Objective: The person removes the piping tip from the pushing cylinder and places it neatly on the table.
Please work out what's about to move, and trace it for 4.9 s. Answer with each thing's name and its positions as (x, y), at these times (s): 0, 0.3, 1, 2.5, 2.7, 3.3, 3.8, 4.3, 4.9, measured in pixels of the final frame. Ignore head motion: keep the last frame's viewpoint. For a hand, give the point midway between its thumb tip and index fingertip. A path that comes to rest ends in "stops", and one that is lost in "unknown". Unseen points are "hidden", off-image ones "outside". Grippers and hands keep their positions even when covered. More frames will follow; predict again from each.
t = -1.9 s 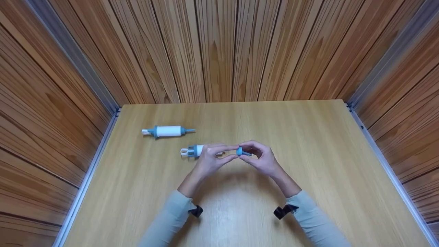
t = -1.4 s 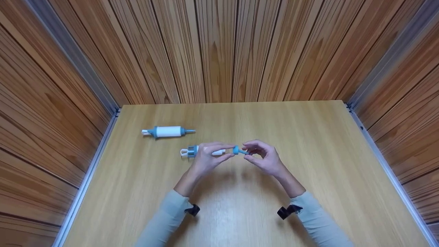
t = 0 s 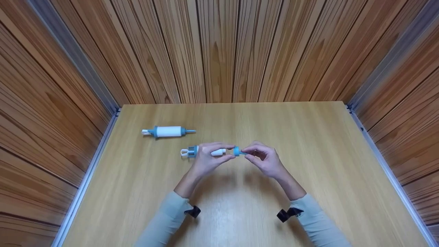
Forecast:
blue screw ring: (237, 151) (237, 152) (237, 152) (241, 152) (241, 152) (242, 151) (243, 151) (249, 152) (257, 151)
right hand: (247, 155) (246, 155) (246, 154) (245, 155) (245, 155) (246, 153) (247, 153) (253, 154) (261, 153)

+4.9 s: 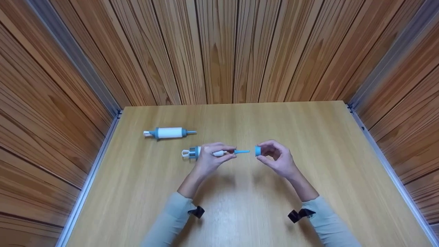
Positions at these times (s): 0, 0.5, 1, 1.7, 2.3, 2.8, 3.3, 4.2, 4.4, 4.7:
blue piping tip: (241, 152) (247, 147) (251, 138) (258, 136) (260, 140) (261, 145) (260, 149) stops
blue screw ring: (258, 151) (269, 144) (278, 138) (284, 137) (284, 141) (287, 146) (287, 149) stops
left hand: (239, 152) (245, 147) (249, 139) (256, 137) (259, 141) (261, 146) (260, 150) stops
right hand: (262, 153) (274, 147) (282, 140) (288, 139) (288, 143) (291, 146) stops

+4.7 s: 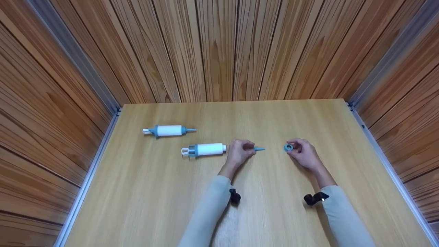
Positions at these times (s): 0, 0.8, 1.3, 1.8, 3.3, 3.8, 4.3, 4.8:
left hand: (258, 149) (258, 143) (250, 134) (238, 129) (196, 126) (186, 127) (183, 131) (181, 134)
right hand: (291, 148) (292, 143) (289, 140) (273, 143) (252, 146) (257, 141) (260, 141) (265, 139)

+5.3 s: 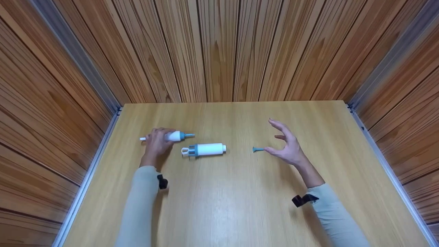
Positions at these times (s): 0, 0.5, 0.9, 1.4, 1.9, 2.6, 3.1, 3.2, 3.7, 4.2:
white and blue piping syringe with nozzle: (167, 137) (167, 137) (168, 135) (174, 131) (181, 131) (198, 135) (209, 133) (212, 134) (222, 134) (229, 137)
left hand: (178, 136) (178, 136) (179, 134) (184, 130) (192, 130) (209, 136) (220, 135) (222, 135) (233, 135) (239, 138)
right hand: (271, 136) (271, 134) (270, 132) (271, 130) (270, 130) (267, 134) (259, 134) (258, 135) (252, 136) (250, 138)

